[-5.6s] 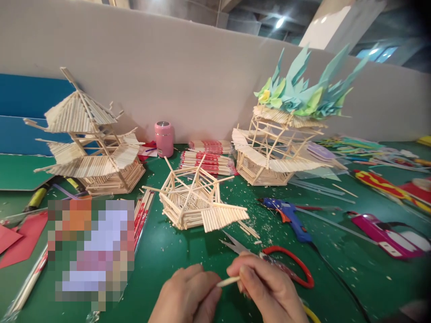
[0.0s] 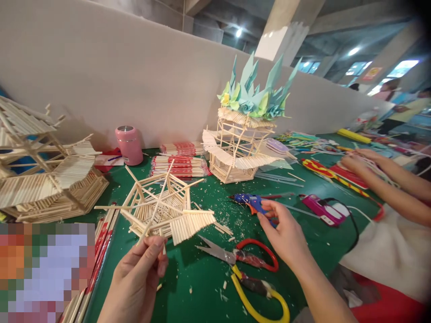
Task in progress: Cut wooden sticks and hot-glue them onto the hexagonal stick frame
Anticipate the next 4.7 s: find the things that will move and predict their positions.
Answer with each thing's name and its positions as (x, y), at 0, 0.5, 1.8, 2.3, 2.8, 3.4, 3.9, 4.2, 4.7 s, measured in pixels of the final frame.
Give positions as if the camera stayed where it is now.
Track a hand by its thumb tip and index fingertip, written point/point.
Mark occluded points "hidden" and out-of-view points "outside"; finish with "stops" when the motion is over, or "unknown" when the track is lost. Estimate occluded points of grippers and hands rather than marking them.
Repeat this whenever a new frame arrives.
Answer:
short wooden stick: (164, 248) (166, 243) (164, 238) stops
blue hot glue gun: (255, 205) (254, 203) hidden (232, 215) (227, 218) (224, 218) stops
left hand: (168, 237)/(163, 239) (168, 234)/(169, 246) stops

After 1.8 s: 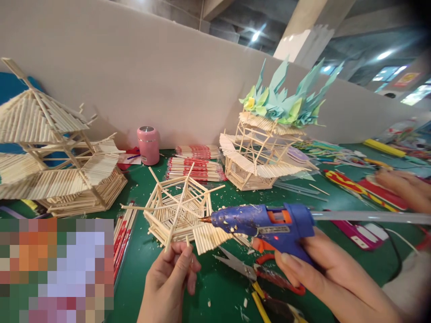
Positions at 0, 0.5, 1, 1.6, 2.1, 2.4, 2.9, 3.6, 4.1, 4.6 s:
blue hot glue gun: hidden (261, 228) (257, 232) (253, 232) (252, 231) (252, 230) (253, 228) (251, 229) stops

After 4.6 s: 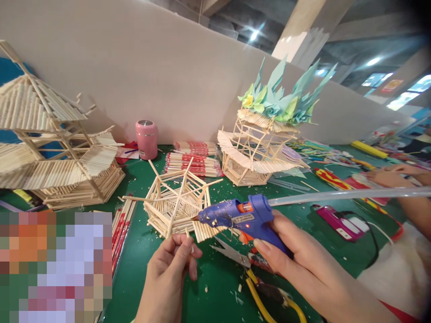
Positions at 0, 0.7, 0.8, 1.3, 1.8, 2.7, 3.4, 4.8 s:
blue hot glue gun: (245, 218) (244, 219) (244, 219) (242, 221) (244, 221) (246, 222) (249, 226) (240, 228)
right hand: (256, 238)/(246, 214) (254, 239)/(245, 215) (254, 240)/(246, 215) (254, 243)/(246, 217) (256, 243)/(248, 216) (258, 245)/(250, 218) (263, 255)/(255, 220) (256, 252)/(239, 222)

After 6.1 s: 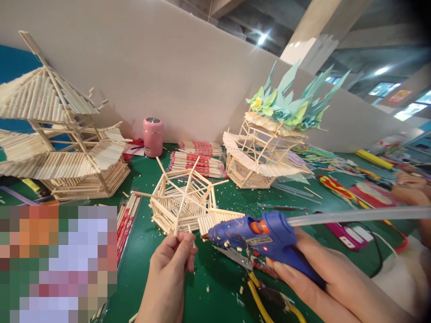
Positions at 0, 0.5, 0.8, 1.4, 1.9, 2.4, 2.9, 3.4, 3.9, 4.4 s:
short wooden stick: (191, 234) (191, 234) (190, 233) (192, 235) (193, 234) (200, 237) (201, 228) (200, 228) (197, 232) (200, 229)
blue hot glue gun: (261, 238) (259, 233) (262, 237) (255, 224) (255, 214) (295, 208) (333, 216) (327, 219) (331, 221) (325, 223)
left hand: (195, 230)/(194, 244) (197, 228)/(192, 241) (193, 228)/(192, 242) (196, 229)/(193, 244) (196, 228)/(193, 242) (203, 228)/(198, 241) (208, 225)/(198, 239) (202, 225)/(197, 240) (198, 229)/(192, 242) (202, 226)/(194, 241)
right hand: (283, 269)/(272, 226) (281, 263)/(272, 227) (282, 269)/(271, 231) (270, 250)/(261, 217) (265, 237)/(257, 212) (291, 229)/(302, 252) (323, 231)/(330, 252) (318, 236)/(323, 253) (324, 236)/(320, 251) (315, 239)/(315, 256)

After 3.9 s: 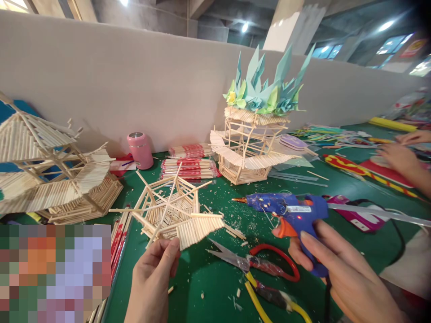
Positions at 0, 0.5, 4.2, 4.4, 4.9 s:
short wooden stick: (178, 240) (180, 237) (166, 270) (168, 267) (172, 266)
blue hot glue gun: (295, 213) (295, 214) (261, 213) stops
right hand: (301, 228)/(304, 243) (297, 231)/(302, 249) (166, 266)/(164, 278) (174, 260)/(169, 271) (186, 246)/(183, 262)

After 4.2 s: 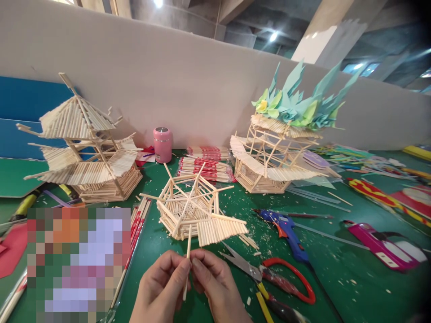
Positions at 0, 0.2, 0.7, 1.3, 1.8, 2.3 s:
short wooden stick: (187, 262) (190, 259) (195, 259) (200, 257) (203, 258) (207, 258)
right hand: (190, 258)/(184, 269) (195, 254)/(188, 263) (208, 243)/(202, 258) (210, 242)/(206, 255) (217, 240)/(216, 251) (213, 241)/(215, 254)

